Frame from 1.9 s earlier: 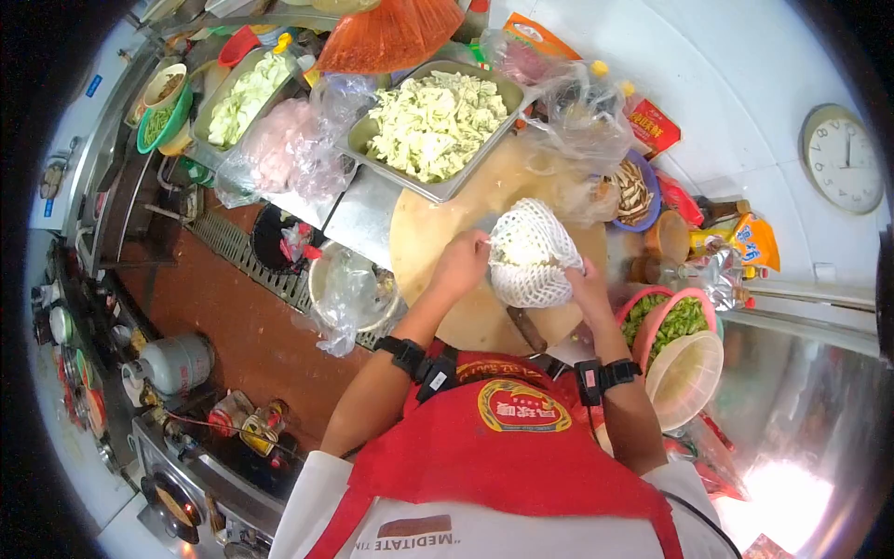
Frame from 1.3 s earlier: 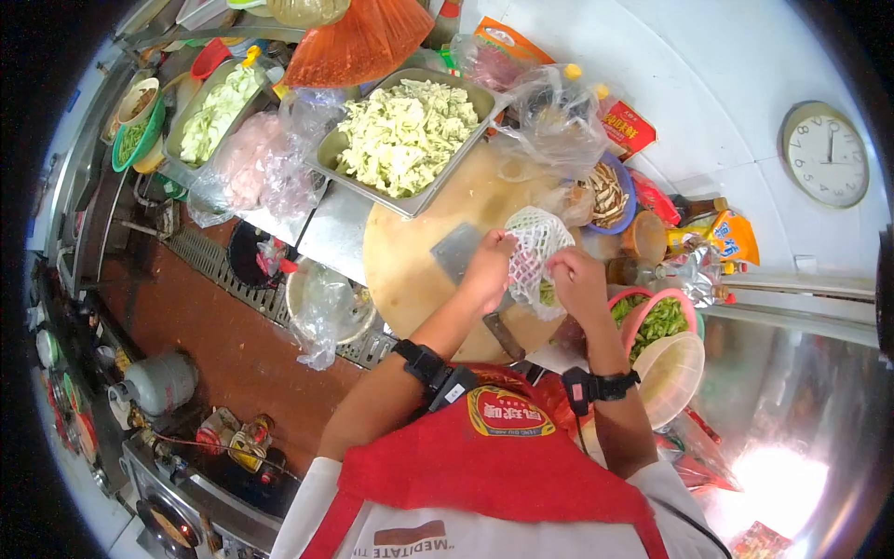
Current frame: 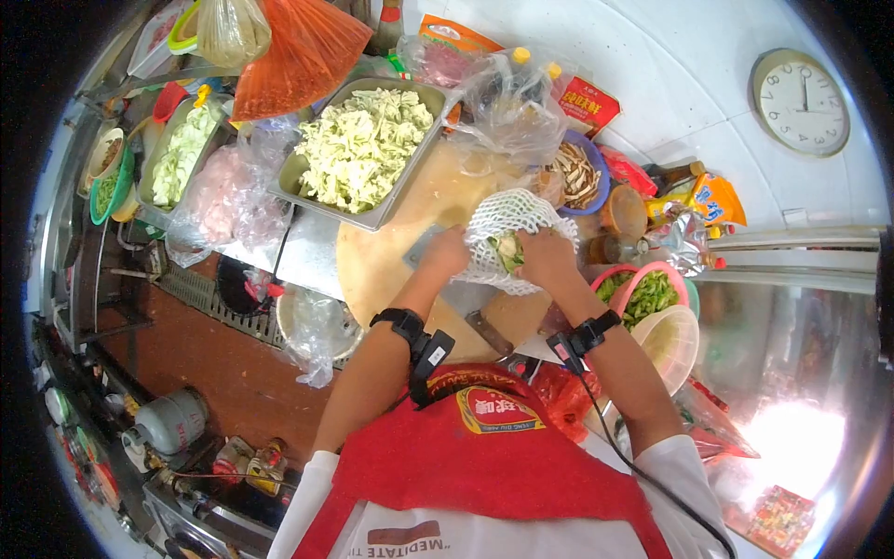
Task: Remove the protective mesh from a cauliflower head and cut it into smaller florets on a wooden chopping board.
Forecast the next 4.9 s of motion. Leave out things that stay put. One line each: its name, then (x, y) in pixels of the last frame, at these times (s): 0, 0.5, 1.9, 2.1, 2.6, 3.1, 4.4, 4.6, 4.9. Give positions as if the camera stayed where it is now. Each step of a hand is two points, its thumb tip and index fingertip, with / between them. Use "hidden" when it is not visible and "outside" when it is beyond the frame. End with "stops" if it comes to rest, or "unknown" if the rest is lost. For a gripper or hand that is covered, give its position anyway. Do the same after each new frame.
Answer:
white foam mesh sleeve: (520, 232) (527, 230) (522, 271) (521, 256) (500, 235) (282, 382) (247, 283) stops
cauliflower head: (517, 245) (525, 234) (605, 265) (619, 254) (646, 222) hidden (403, 398) (328, 378) (373, 299)
left hand: (466, 247)/(463, 231) (502, 240)/(486, 230) (500, 251)/(505, 235) (494, 266)/(503, 259) (458, 289)/(472, 278) (260, 455)/(259, 455) (240, 348)/(246, 339) (265, 382)/(273, 369) (293, 390)/(299, 378)
right hand: (511, 270)/(527, 239) (506, 246)/(535, 231) (626, 298)/(633, 280) (644, 279)/(641, 266) (691, 246)/(670, 214) unknown

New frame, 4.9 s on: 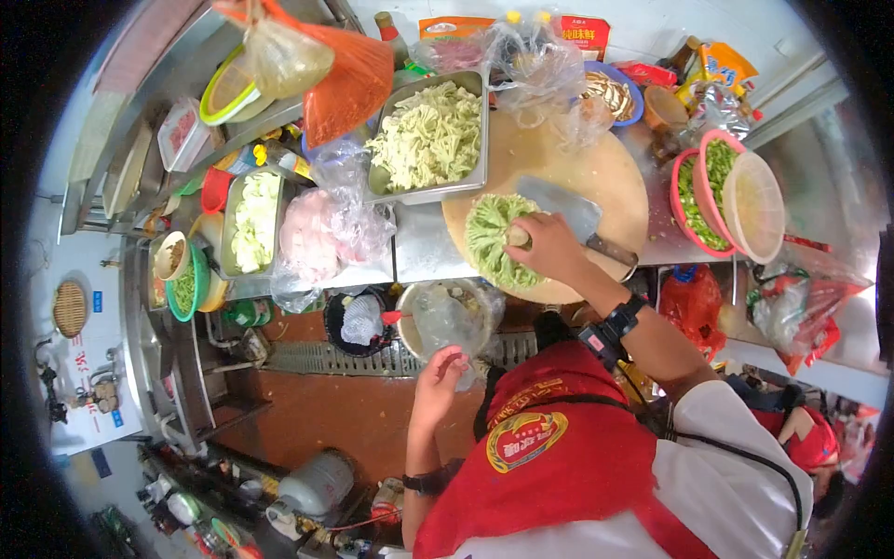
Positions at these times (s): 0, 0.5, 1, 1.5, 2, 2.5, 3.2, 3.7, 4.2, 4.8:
cauliflower head: (507, 240) (533, 212) (522, 240) (440, 411) (441, 471) (446, 479) (439, 456) (427, 422) (473, 401) (476, 368)
steel cleaver: (563, 211) (562, 211) (585, 216) (620, 188) (474, 299) (554, 173) (483, 296) (532, 264) (438, 286) (532, 276)
left hand: (458, 361)/(460, 349) (555, 220)/(558, 188) (541, 242)/(540, 220) (449, 427)/(432, 424) (443, 486)/(429, 485) (447, 491)/(440, 493) (441, 469)/(434, 467) (431, 445)/(412, 440) (481, 413)/(463, 411) (476, 378)/(457, 375)
right hand: (510, 250)/(516, 226) (604, 223)/(597, 204) (638, 242)/(625, 217) (640, 234)/(646, 210) (512, 344)/(501, 332) (589, 209)/(581, 185) (509, 309)/(493, 291) (579, 291)/(581, 292) (504, 292)/(489, 281) (590, 284)/(572, 268)

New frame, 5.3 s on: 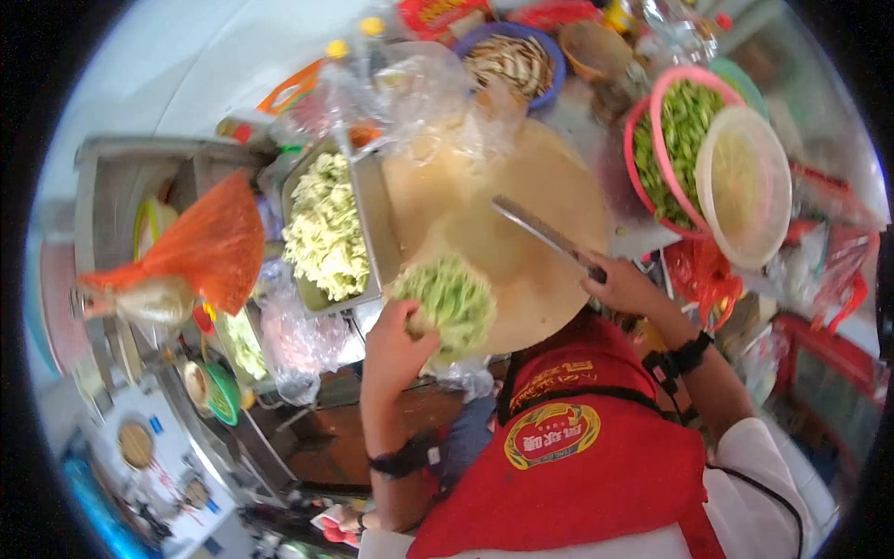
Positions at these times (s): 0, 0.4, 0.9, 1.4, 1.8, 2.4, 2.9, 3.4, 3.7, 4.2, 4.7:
cauliflower head: (444, 306) (492, 248) (493, 244) (489, 249) (491, 250) (491, 250) (486, 241) (487, 243) (485, 246) (490, 250) (484, 272)
steel cleaver: (535, 228) (575, 216) (586, 230) (592, 227) (590, 225) (586, 219) (579, 242) (557, 247) (540, 247) (518, 242) (542, 219)
left hand: (431, 334)/(415, 309) (496, 259)/(484, 232) (517, 245)/(505, 222) (518, 259)/(511, 244) (482, 217)/(486, 227) (440, 323)/(414, 302) (505, 237)/(491, 213) (500, 246)/(483, 226) (492, 257)/(479, 236) (497, 274)/(482, 253) (485, 266)/(465, 248)
right hand: (584, 286)/(578, 251) (601, 266)/(592, 263) (627, 275)/(610, 285) (625, 269)/(617, 261) (623, 264)/(613, 264) (616, 259)/(607, 263) (613, 295)/(607, 313) (602, 295)/(581, 301) (588, 293)/(574, 305) (557, 274)/(569, 292) (586, 253)/(595, 278)

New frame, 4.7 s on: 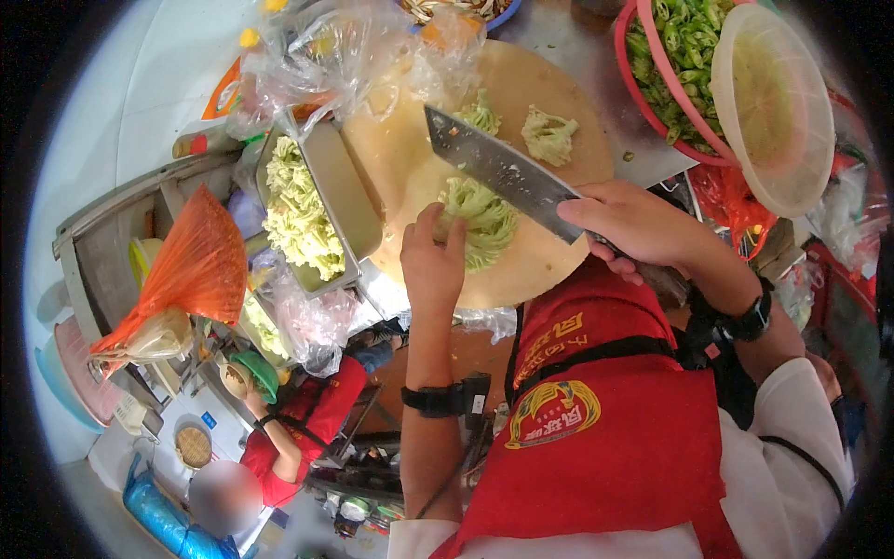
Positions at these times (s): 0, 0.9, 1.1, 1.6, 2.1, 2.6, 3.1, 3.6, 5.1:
cauliflower head: (474, 222) (484, 217) (481, 219) (483, 224) (475, 214) (470, 223) (451, 226) (441, 232) (463, 263)
steel cleaver: (501, 170) (505, 214) (514, 204) (544, 224) (496, 222) (490, 223) (497, 218) (462, 242) (445, 274)
left hand: (460, 226)/(435, 207) (495, 233)/(466, 228) (482, 229)/(456, 233) (465, 214)/(461, 240) (443, 220)/(450, 241) (466, 255)/(452, 227) (453, 240)/(430, 248) (438, 239)/(421, 253) (444, 287)/(440, 280)
right hand: (565, 209)/(584, 237) (561, 255)/(568, 273) (572, 237)/(586, 264) (603, 272)/(608, 296) (546, 266)/(548, 280) (538, 256)/(548, 273) (565, 268)/(558, 276) (524, 283)/(527, 276) (498, 302)/(509, 297)

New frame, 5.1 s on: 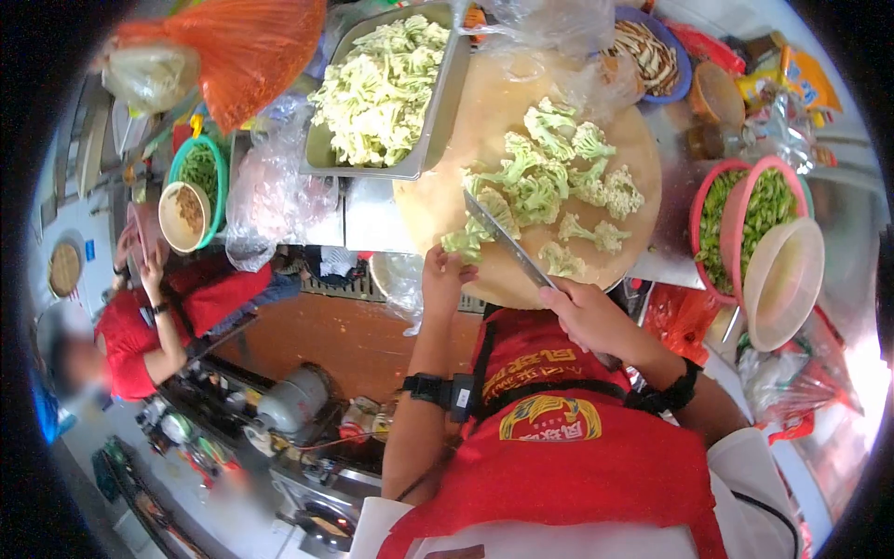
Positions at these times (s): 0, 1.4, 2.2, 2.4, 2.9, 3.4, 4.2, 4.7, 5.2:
steel cleaver: (503, 238) (575, 308) (518, 254) (529, 214) (499, 227) (486, 249) (488, 225) (477, 251) (526, 236)
large cauliflower floret: (496, 214) (487, 215) (411, 220) (432, 210) (444, 230) (447, 225) (445, 227) (454, 224) (457, 219)
left hand: (455, 251)/(447, 243) (484, 233)/(475, 201) (410, 231)/(397, 205) (432, 213)/(419, 198) (449, 238)/(429, 222) (449, 238)/(434, 226) (445, 234)/(430, 223) (445, 243)/(437, 236) (448, 233)/(430, 217)
right hand: (547, 290)/(543, 293) (634, 343)/(615, 316) (572, 291)/(571, 286) (571, 260)/(569, 249) (544, 291)/(538, 264) (532, 298)/(524, 275) (531, 273)/(524, 268) (520, 298)/(510, 284) (570, 294)/(561, 284)

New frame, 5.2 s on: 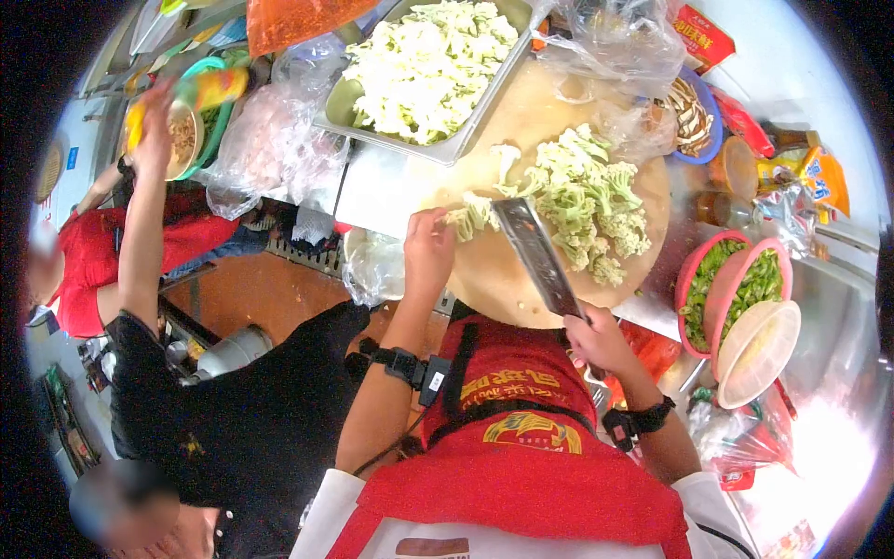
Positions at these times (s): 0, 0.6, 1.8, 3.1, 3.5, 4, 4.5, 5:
steel cleaver: (535, 254) (559, 292) (580, 298) (583, 292) (557, 290) (522, 276) (583, 302) (588, 301)
small cauliflower floret: (504, 159) (504, 159) (519, 161) (531, 167) (507, 239) (507, 235) hidden hidden
left hand: (455, 230)/(441, 210) (466, 226)/(453, 193) (529, 212)/(532, 166) (528, 191)/(522, 183) (491, 247)/(492, 231) (490, 255)/(485, 249) (519, 251)/(524, 236) (412, 141)/(409, 127)
right hand: (567, 321)/(557, 309) (586, 356)/(580, 335) (601, 360)/(594, 350) (602, 356)/(597, 330) (586, 357)/(579, 323) (559, 336)/(553, 311) (606, 368)/(602, 338) (608, 364)/(603, 342)

